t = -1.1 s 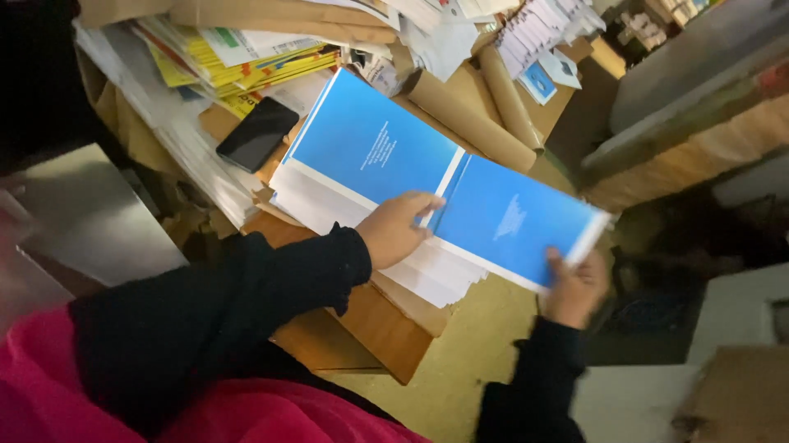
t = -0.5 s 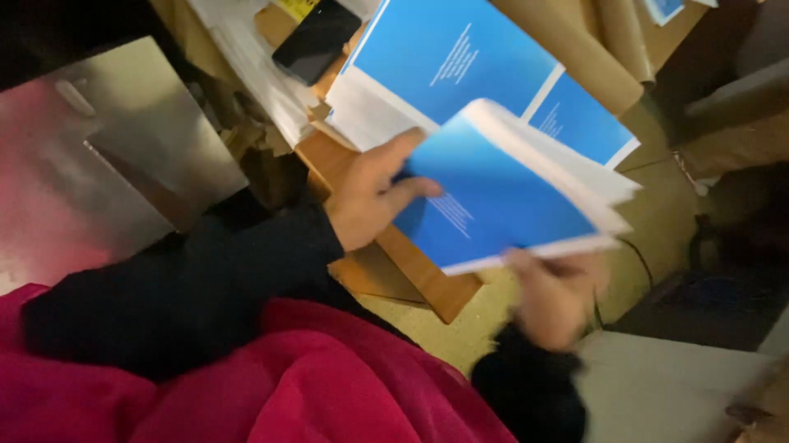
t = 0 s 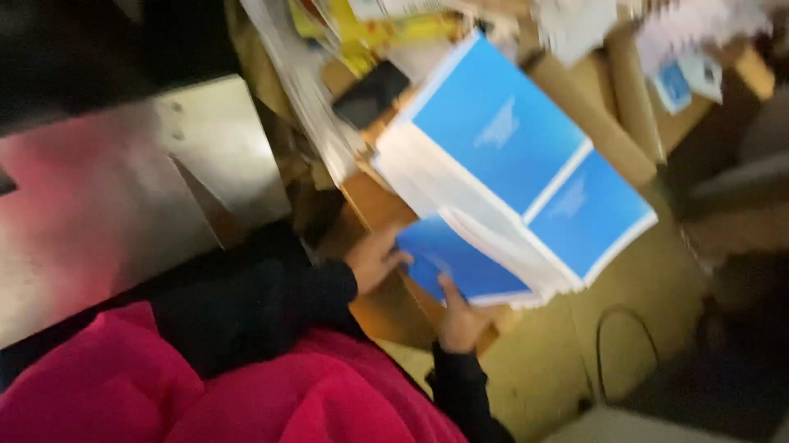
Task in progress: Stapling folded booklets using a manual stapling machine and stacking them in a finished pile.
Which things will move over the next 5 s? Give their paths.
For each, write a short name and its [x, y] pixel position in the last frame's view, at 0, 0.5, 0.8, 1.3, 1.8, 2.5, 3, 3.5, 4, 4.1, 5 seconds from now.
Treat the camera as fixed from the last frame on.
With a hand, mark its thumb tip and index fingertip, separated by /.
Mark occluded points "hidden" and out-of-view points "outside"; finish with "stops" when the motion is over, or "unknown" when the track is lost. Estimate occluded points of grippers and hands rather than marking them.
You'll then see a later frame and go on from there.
blue and white folded booklet: [466, 261] [379, 252] [240, 218] [176, 114] outside [26, 194] [9, 197] outside outside [4, 197] [46, 186]
left hand: [412, 247]/[416, 229] [312, 231]/[313, 238] [150, 244]/[137, 241] [92, 128]/[110, 132] outside outside outside outside outside outside outside
right hand: [436, 275]/[480, 267] [409, 245]/[421, 271] [299, 204]/[310, 216] [238, 80]/[264, 77] [20, 133]/[21, 128] [30, 132]/[28, 131] [2, 144]/outside [19, 183]/[9, 175] outside outside [93, 148]/[74, 104]

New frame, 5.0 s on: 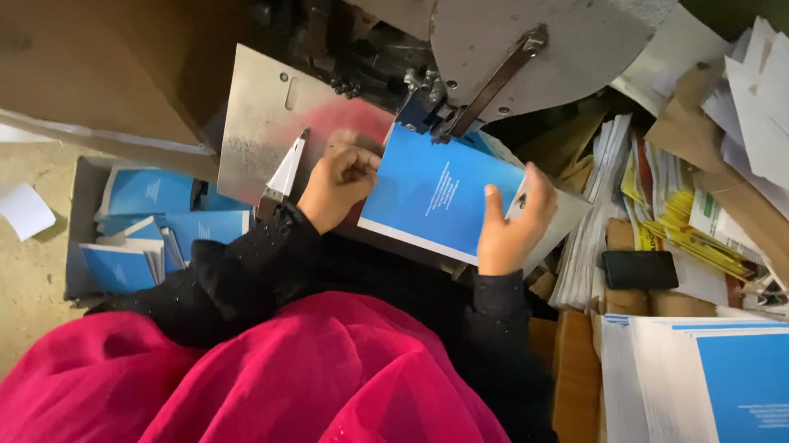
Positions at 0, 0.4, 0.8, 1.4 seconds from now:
blue and white folded booklet: [441, 185] [429, 184] [423, 213] [545, 260]
left hand: [372, 182]/[379, 169] [347, 224]/[352, 210] [330, 238]/[334, 223] [474, 252]/[497, 220]
right hand: [491, 189]/[523, 169] [483, 209]/[520, 188] [520, 257]/[515, 237] [590, 291]/[615, 272]

